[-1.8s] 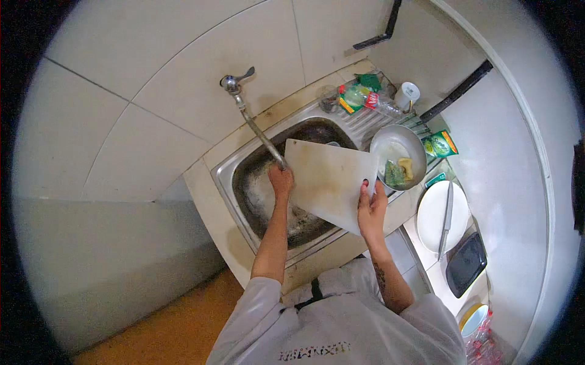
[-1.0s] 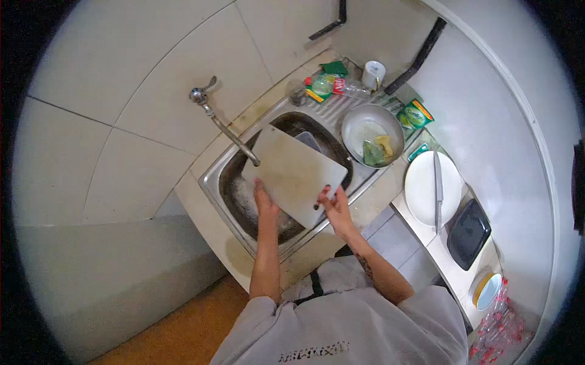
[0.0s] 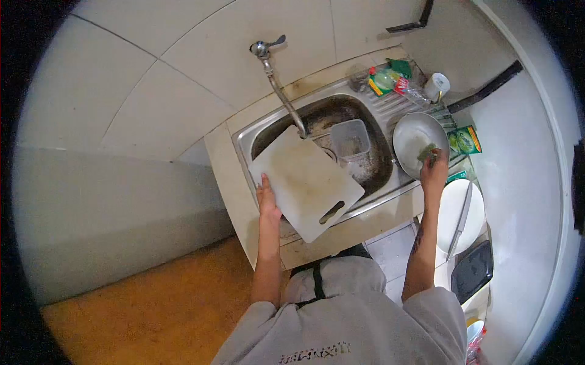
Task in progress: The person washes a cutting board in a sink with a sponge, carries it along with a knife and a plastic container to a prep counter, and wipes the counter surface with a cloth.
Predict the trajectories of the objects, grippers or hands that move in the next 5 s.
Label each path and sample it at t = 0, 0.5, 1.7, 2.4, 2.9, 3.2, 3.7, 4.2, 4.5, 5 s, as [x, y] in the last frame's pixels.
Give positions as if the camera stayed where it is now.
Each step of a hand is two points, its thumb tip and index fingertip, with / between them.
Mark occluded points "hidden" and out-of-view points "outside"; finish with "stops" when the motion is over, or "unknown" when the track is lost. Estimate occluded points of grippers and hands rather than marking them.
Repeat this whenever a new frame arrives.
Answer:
white cutting board: [305, 182] [286, 192] [283, 193] [281, 185] [284, 183] [285, 179] [283, 176] [289, 176] [290, 179] [291, 181]
green scouring sponge: [427, 153] [300, 186] [291, 145] [296, 148] [296, 143] [299, 143] [301, 148] [306, 141] [308, 146] [307, 151]
left hand: [263, 173]/[272, 171] [250, 186]/[252, 183] [250, 180]/[257, 180] [249, 174]/[254, 173] [255, 172]/[260, 171] [257, 171]/[260, 170] [257, 163]/[262, 166] [262, 164]/[269, 167] [265, 167]/[269, 169] [262, 169]/[267, 169]
right hand: [427, 159]/[433, 149] [305, 189]/[304, 179] [289, 149]/[293, 146] [295, 154]/[298, 151] [295, 154]/[295, 149] [300, 154]/[301, 150] [305, 154]/[305, 150] [310, 150]/[311, 143] [313, 152]/[312, 148] [312, 156]/[311, 146]

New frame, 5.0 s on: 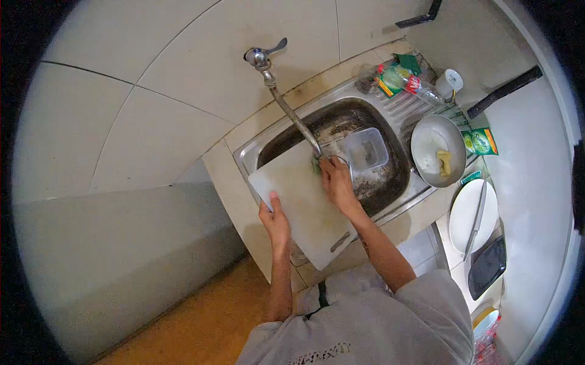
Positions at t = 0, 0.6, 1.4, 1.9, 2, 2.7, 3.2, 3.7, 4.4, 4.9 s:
white cutting board: [305, 202] [305, 205] [303, 208] [302, 205] [302, 204] [301, 210] [300, 212] [294, 209] [284, 205] [289, 202]
green scouring sponge: [318, 164] [326, 159] [316, 155] [321, 157] [318, 155] [320, 166] [326, 173] stops
left hand: [272, 193]/[277, 190] [271, 197]/[278, 196] [269, 202]/[277, 200] [270, 197]/[278, 197] [269, 197]/[278, 198] [262, 199]/[268, 196] [264, 191]/[268, 190] [256, 189]/[250, 198] [252, 182]/[247, 190] [277, 195]/[262, 179]
right hand: [324, 169]/[322, 157] [329, 163]/[325, 154] [323, 162]/[321, 158] [324, 168]/[323, 160] [323, 161]/[321, 151] [323, 168]/[322, 160] [324, 178]/[326, 174] [323, 178]/[326, 175] [321, 171]/[317, 173] [323, 161]/[320, 170]

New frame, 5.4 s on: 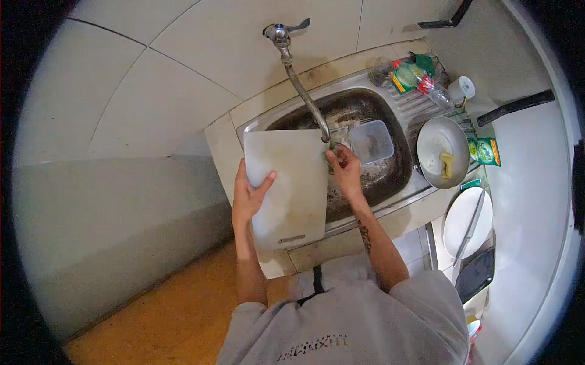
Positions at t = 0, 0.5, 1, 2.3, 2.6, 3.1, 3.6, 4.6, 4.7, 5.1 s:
left hand: [275, 172]/[262, 159] [281, 176]/[268, 161] [284, 177]/[272, 161] [285, 178]/[273, 159] [284, 175]/[269, 156] [282, 183]/[270, 159] [282, 182]/[270, 162] [285, 188]/[275, 171] [286, 187]/[276, 171] [288, 187]/[275, 166]
right hand: [327, 153]/[330, 155] [335, 144]/[331, 146] [330, 148]/[328, 151] [332, 149]/[325, 156] [336, 147]/[329, 150] [337, 143]/[336, 143] [342, 145]/[338, 147] [332, 156]/[332, 147] [330, 158]/[331, 150] [335, 146]/[331, 153]

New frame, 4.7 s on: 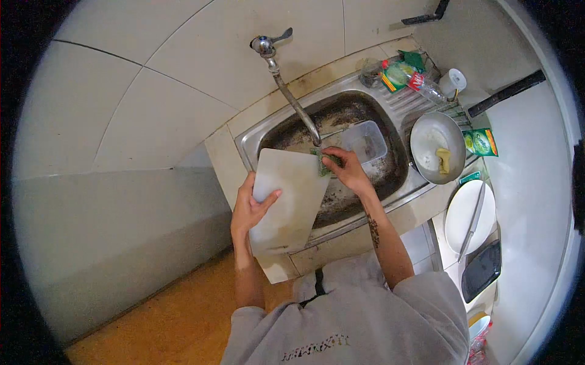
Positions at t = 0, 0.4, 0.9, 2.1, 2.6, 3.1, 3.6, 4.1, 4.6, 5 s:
white cutting board: [286, 200] [290, 198] [292, 199] [290, 189] [296, 186] [309, 189] [311, 187] [317, 189] stops
green scouring sponge: [328, 162] [325, 157] [328, 155] [315, 169] [296, 156] [292, 155] [296, 158] [299, 163] [316, 156] [309, 162]
left hand: [280, 191]/[270, 177] [282, 191]/[270, 172] [286, 189]/[276, 177] [281, 176]/[272, 164] [282, 159]/[273, 150] [276, 162]/[277, 163] [278, 159]/[286, 158] [284, 164]/[292, 164] stops
right hand: [323, 161]/[324, 153] [328, 150]/[326, 157] [333, 151]/[327, 155] [316, 175]/[317, 173] [293, 163]/[294, 157] [296, 160]/[295, 153] [300, 165]/[298, 160] [302, 171]/[301, 160] [317, 165]/[315, 153] [310, 173]/[304, 165]

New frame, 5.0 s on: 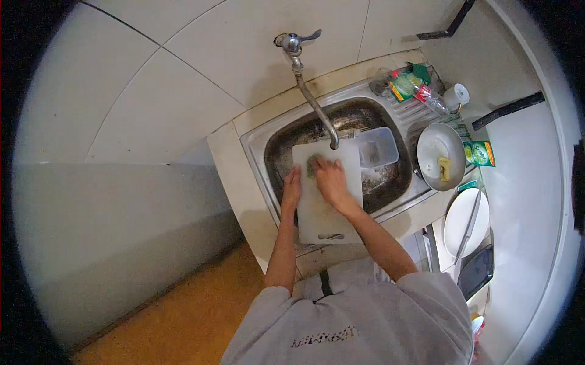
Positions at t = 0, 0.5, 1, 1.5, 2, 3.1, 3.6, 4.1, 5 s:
white cutting board: [328, 192] [322, 188] [310, 177] [305, 172] [307, 170] [253, 165] [262, 166] [309, 160] [344, 174]
green scouring sponge: [314, 165] [315, 167] [316, 175] [313, 159] [324, 165] [437, 159] stops
left hand: [296, 166]/[298, 169] [291, 164]/[297, 168] [274, 163]/[282, 165] [266, 163]/[276, 167] [266, 162]/[273, 159] [207, 175]/[219, 170] [216, 175]/[228, 171] [264, 148]/[276, 151] [306, 153]/[312, 169]
right hand: [320, 176]/[314, 167] [324, 180]/[319, 168] [319, 188]/[315, 178] [319, 175]/[315, 163] [329, 176]/[327, 162] [329, 165]/[328, 164] [317, 139]/[321, 144] [350, 168]/[341, 169] [374, 195]/[367, 191]

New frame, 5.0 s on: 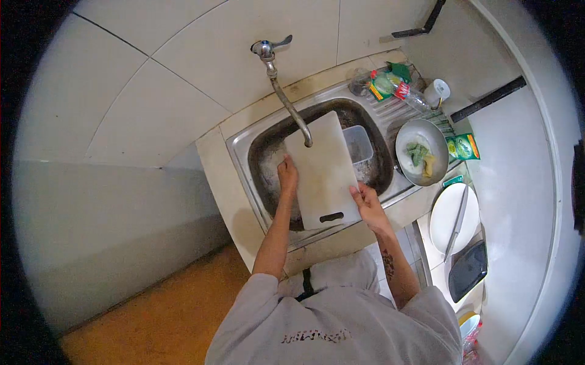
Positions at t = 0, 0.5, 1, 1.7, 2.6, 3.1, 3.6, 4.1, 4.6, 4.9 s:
white cutting board: [323, 172] [338, 161] [338, 169] [281, 155] [266, 144] [291, 148] [338, 139] [345, 138] [314, 138] [300, 136]
left hand: [287, 153]/[293, 168] [307, 138]/[308, 142] [303, 150]/[305, 152] [242, 145]/[251, 148] [222, 143]/[231, 146] [249, 142]/[252, 143] [310, 140]/[308, 139] [309, 141]/[309, 155] [278, 143]/[282, 156] [264, 144]/[270, 151]
right hand: [351, 189]/[345, 187] [364, 187]/[360, 190] [371, 190]/[363, 192] [325, 171]/[323, 169] [308, 147]/[305, 144] [323, 176]/[320, 163] [365, 167]/[365, 164] [367, 171]/[366, 163] [344, 166]/[341, 161] [332, 163]/[328, 162]

